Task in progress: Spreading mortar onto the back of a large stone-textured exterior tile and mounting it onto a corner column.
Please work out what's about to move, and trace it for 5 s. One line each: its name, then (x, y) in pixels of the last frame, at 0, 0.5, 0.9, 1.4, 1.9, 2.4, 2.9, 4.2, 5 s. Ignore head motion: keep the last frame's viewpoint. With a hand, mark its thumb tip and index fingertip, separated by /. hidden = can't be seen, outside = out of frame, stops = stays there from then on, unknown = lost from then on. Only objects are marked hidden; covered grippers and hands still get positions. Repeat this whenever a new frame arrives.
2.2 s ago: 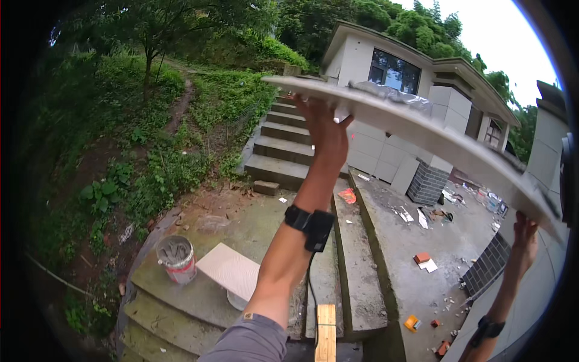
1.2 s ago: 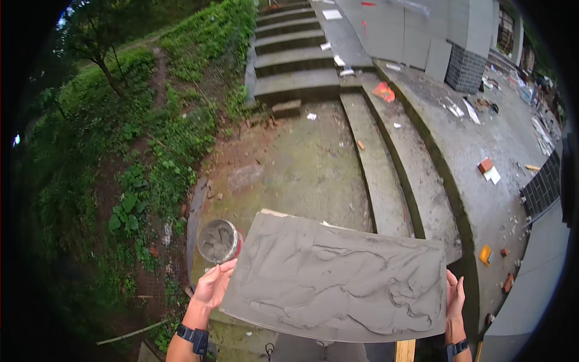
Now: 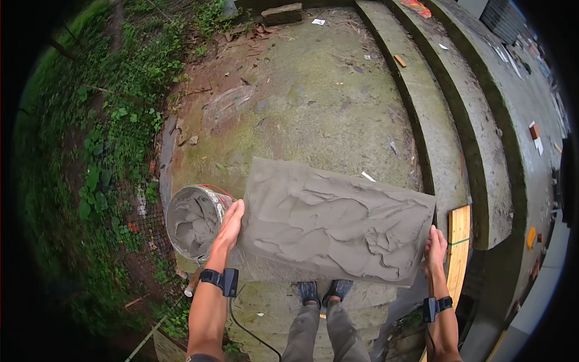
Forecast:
wooden-handled trowel: (199, 262) (199, 262) (199, 262) (199, 262) (206, 256) (200, 247) (226, 267) (420, 271) (419, 308)
left hand: (240, 201)/(247, 200) (247, 203)/(249, 203) (255, 202)/(253, 203) (262, 264)/(258, 255) outside outside outside (197, 351)/(204, 354) (198, 358)/(200, 361)
right hand: (434, 226)/(430, 236) (424, 228)/(426, 236) (427, 227)/(429, 236) (354, 276)/(366, 280) (218, 257)/(212, 264) (211, 256)/(228, 259) (241, 282)/(249, 295) (426, 281)/(413, 288) (421, 314)/(415, 323)

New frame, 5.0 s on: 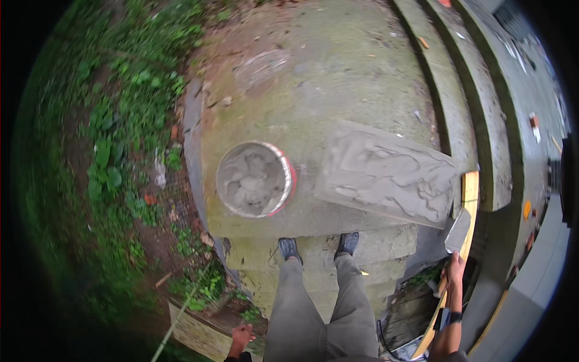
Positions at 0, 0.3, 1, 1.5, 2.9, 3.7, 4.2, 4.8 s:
wooden-handled trowel: (456, 243) (308, 203) (233, 183) (237, 194) (354, 202) (366, 170) (359, 212) (371, 189)
left hand: (250, 326)/(252, 328) (263, 342)/(259, 341) (285, 350)/(284, 348) (252, 346)/(254, 346) (238, 325)/(240, 326) (238, 328)/(241, 330) (238, 325)/(241, 323) (234, 320)/(237, 320)
right hand: (455, 250)/(450, 259) (346, 219)/(357, 216) (268, 187)/(272, 183) (269, 202)/(279, 201) (369, 214)/(368, 223) (381, 184)/(391, 184) (371, 232)/(379, 231) (369, 205)/(374, 211)

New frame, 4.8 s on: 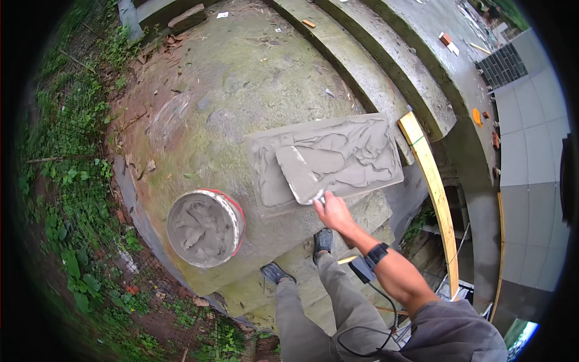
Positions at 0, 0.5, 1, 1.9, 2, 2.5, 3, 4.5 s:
wooden-handled trowel: (305, 185) (289, 181) (311, 197) (217, 236) (219, 236) (204, 246) (362, 192) (416, 180)
left hand: (264, 361)/(266, 360) (268, 359)/(267, 356) (271, 360)/(271, 359) outside outside outside (245, 334)/(244, 330) (359, 190)/(350, 184)
right hand: (318, 199)/(326, 201) (295, 191)/(300, 201) (324, 206)/(337, 207) (224, 241)/(226, 232) (225, 243)/(229, 233) (223, 251)/(227, 245) (361, 207)/(364, 198) (413, 201)/(412, 207)

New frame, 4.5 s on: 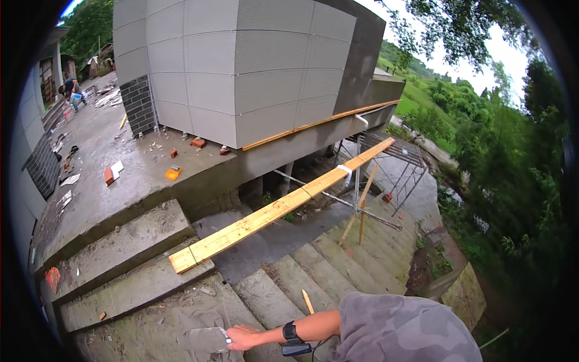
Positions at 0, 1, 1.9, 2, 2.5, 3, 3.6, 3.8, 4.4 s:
wooden-handled trowel: (215, 340) (235, 338) outside outside (213, 335) (214, 324) (228, 313) (236, 320) (237, 343)
left hand: (232, 351)/(230, 351) outside outside unknown
right hand: (230, 345)/(236, 338) (245, 337)/(252, 335) outside outside/(234, 360) (221, 332)/(222, 327) (221, 320)/(225, 314) (237, 307)/(237, 304) (245, 319)/(251, 315) (247, 337)/(246, 330)

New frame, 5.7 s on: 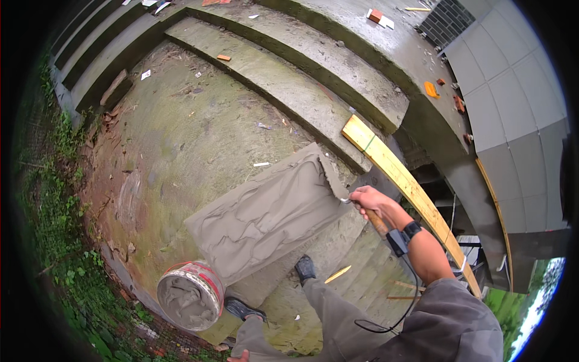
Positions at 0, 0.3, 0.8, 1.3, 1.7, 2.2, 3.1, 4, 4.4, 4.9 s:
wooden-handled trowel: (339, 188) (348, 182) (365, 210) (352, 230) (243, 246) (260, 265) (217, 260) (191, 296) (195, 307) (207, 301)
left hand: (242, 350)/(237, 352) (237, 345)/(230, 347) (246, 347)/(220, 352) (253, 347)/(229, 355) (261, 352)/(241, 359) (264, 354)/(247, 361) (261, 356)/outside (268, 353)/(253, 360) (261, 358)/outside (251, 353)/(234, 358)
right hand: (351, 195)/(351, 201) (350, 185)/(351, 194) (369, 219)/(372, 220) (362, 245)/(367, 245) (256, 255)/(266, 250) (276, 271)/(282, 261) (230, 261)/(235, 254) (205, 296)/(206, 288) (208, 315)/(208, 310) (235, 315)/(231, 307)

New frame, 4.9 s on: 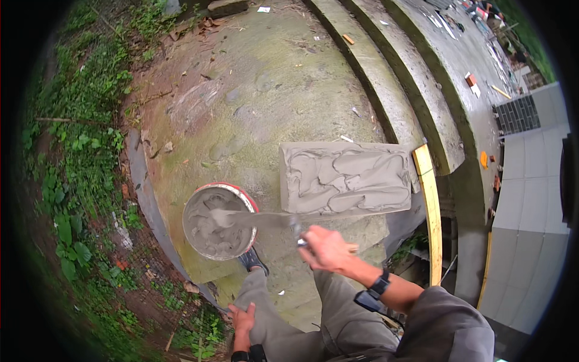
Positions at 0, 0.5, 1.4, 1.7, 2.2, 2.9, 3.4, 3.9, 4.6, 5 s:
wooden-handled trowel: (280, 224) (361, 180) (364, 179) (340, 207) (338, 227) (328, 225) (368, 200) (401, 214) (295, 269) (226, 257)
right hand: (304, 249)/(307, 240) (367, 210)/(373, 204) (367, 194)/(377, 196) (353, 218)/(358, 224) (346, 244)/(354, 246) (339, 243)/(347, 239) (371, 219)/(379, 219) (397, 229)/(402, 232) (303, 269)/(302, 271) (240, 279)/(245, 289)

